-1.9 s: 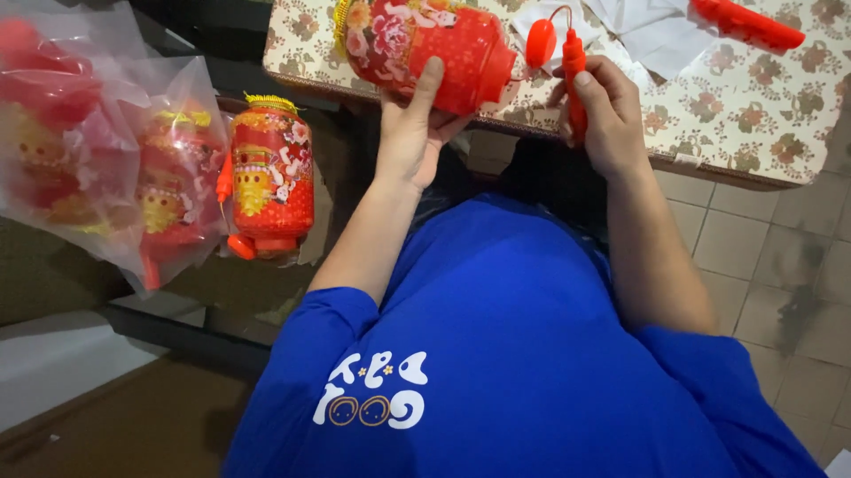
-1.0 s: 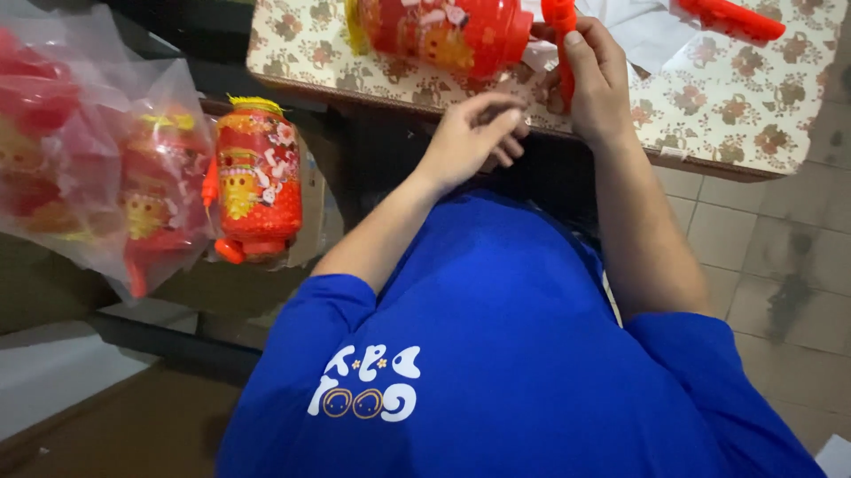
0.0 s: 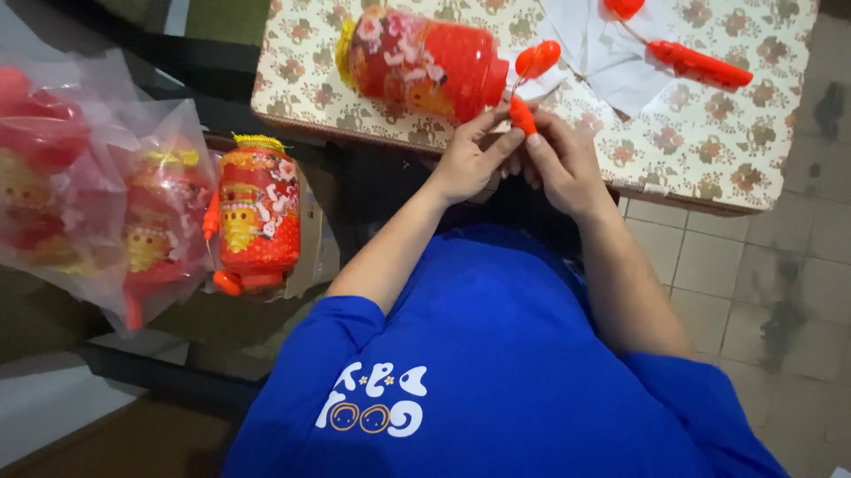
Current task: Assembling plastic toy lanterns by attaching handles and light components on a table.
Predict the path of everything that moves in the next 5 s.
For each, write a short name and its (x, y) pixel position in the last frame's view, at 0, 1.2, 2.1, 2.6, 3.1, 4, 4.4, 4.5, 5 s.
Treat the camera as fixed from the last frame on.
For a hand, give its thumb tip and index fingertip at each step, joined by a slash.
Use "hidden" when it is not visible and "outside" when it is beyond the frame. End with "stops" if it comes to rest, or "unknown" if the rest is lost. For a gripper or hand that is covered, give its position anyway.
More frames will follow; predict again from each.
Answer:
red printed lantern with yellow fringe: (423, 65) (423, 65) (423, 65) (423, 65) (423, 65) (423, 65) (429, 64) (437, 68) (473, 42)
red plastic lantern handle: (528, 129) (532, 117) (537, 116) (537, 118) (538, 117) (551, 138) (558, 126) (560, 125) (562, 66)
left hand: (522, 129)/(532, 105) (536, 102)/(553, 107) (544, 105)/(557, 114) (548, 107)/(567, 108) (552, 110)/(572, 108) (523, 131)/(527, 106) (419, 104)/outside (422, 104)/outside (462, 95)/(429, 55)
right hand: (531, 133)/(510, 127) (538, 127)/(518, 129) (542, 131)/(519, 132) (542, 130)/(519, 131) (542, 132)/(521, 139) (556, 126)/(530, 129) (565, 111)/(544, 115) (568, 106)/(547, 110) (574, 66)/(551, 41)

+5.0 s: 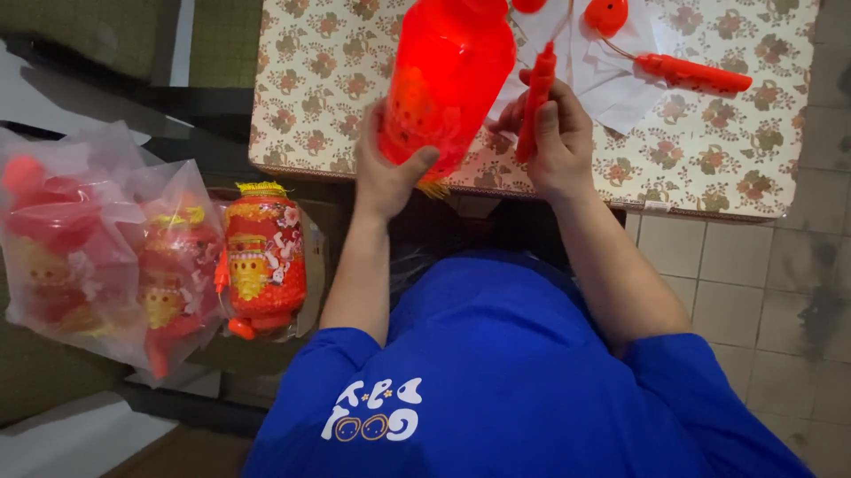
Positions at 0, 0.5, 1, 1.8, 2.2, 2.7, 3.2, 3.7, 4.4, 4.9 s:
red printed lantern with yellow fringe: (447, 82) (458, 98) (460, 100) stops
left hand: (434, 148)/(403, 103) (429, 157)/(441, 95) (433, 157)/(438, 97) (432, 158)/(437, 97) (433, 158)/(437, 98) (428, 168)/(438, 94) (443, 186)/(436, 102) (444, 175)/(435, 95) (449, 178)/(431, 97) (450, 179)/(431, 97)
right hand: (546, 105)/(522, 78) (540, 125)/(513, 92) (543, 123)/(514, 92) (544, 123)/(514, 95) (543, 123)/(515, 94) (543, 125)/(509, 98) (543, 120)/(518, 81) stops

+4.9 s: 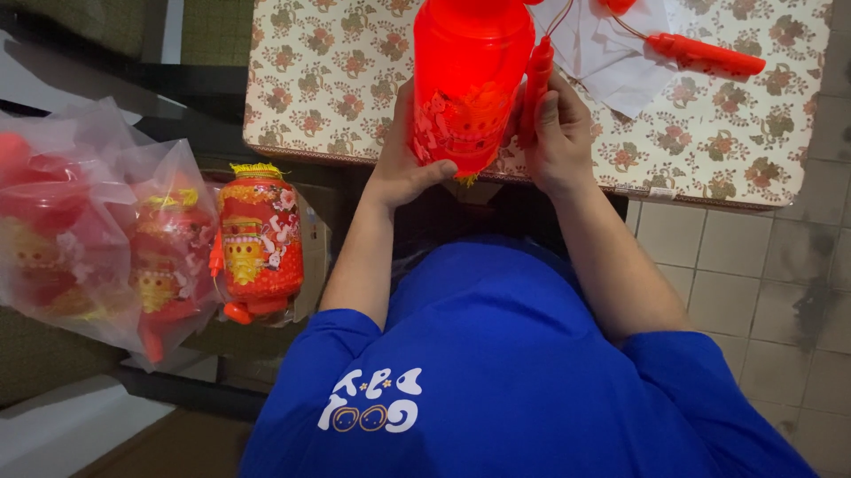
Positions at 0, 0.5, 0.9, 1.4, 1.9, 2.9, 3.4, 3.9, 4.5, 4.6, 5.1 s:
red printed lantern with yellow fringe: (469, 82) (471, 81) (471, 80) (471, 81) (471, 81) (378, 56) (378, 45) stops
red plastic lantern handle: (536, 92) (535, 91) (536, 96) (535, 98) (534, 99) (554, 102) (547, 108) (520, 115) stops
left hand: (452, 164)/(433, 77) (454, 165)/(434, 78) (465, 175)/(434, 64) (466, 173)/(435, 66) (465, 174)/(435, 67) (354, 91)/(319, 29) (470, 105)/(474, 92) (509, 96)/(521, 77) (501, 97)/(513, 87) (500, 99)/(513, 89) (506, 107)/(516, 91)
right hand: (551, 98)/(523, 63) (550, 97)/(525, 58) (548, 102)/(526, 66) (552, 101)/(529, 64) (553, 101)/(529, 66) (559, 93)/(545, 125) (553, 95)/(534, 120) (529, 120)/(509, 121) (509, 135)/(506, 110) (508, 131)/(501, 115) (521, 130)/(519, 116)

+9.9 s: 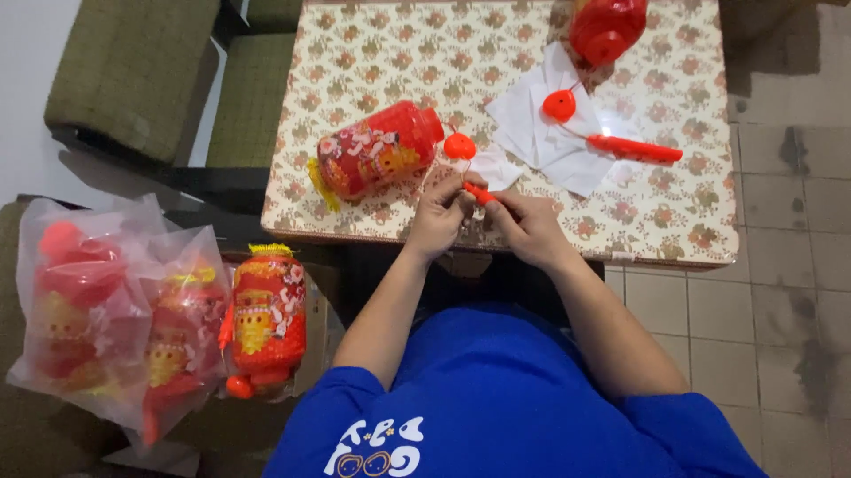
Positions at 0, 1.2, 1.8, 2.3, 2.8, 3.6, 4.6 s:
red plastic lantern handle: (487, 198) (517, 187) (500, 155) (478, 165) (450, 173) (443, 172) (455, 161)
small blue battery: hidden hidden hidden hidden hidden (492, 134) (466, 111)
small blue battery: hidden hidden hidden hidden hidden (531, 143) (496, 87)
left hand: (475, 191)/(485, 180) (472, 181)/(469, 167) (476, 181)/(460, 158) (475, 183)/(469, 165) (452, 179)/(452, 162) (445, 178)/(448, 162) (459, 168)/(458, 149)
right hand: (485, 204)/(478, 201) (503, 185)/(516, 178) (524, 165)/(521, 165) (501, 168)/(496, 170) (490, 179)/(480, 178) (505, 135)/(505, 134) (477, 85)/(476, 90)

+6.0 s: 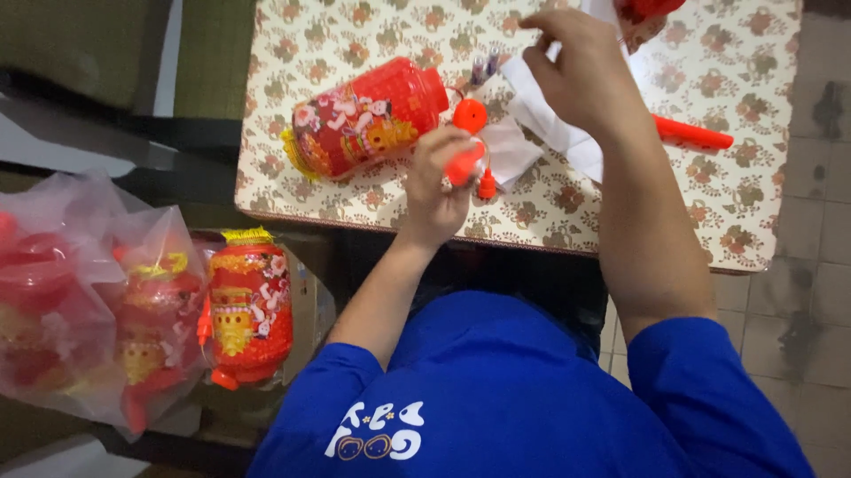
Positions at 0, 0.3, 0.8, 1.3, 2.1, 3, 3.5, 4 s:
red plastic lantern handle: (464, 163) (525, 210) (547, 215) (515, 204) (504, 218) (507, 219) stops
left hand: (473, 167)/(472, 144) (517, 213)/(533, 208) (511, 200)/(497, 178) (462, 175)/(482, 168) (483, 199)/(486, 179) (480, 193)/(483, 185) (475, 191)/(478, 183) (480, 196)/(481, 184)
right hand: (529, 52)/(518, 28) (523, 170)/(512, 159) (539, 181)/(546, 163) (507, 211)/(513, 175) (486, 221)/(496, 194) (489, 221)/(497, 193) (494, 210)/(503, 196) (497, 211)/(507, 194)

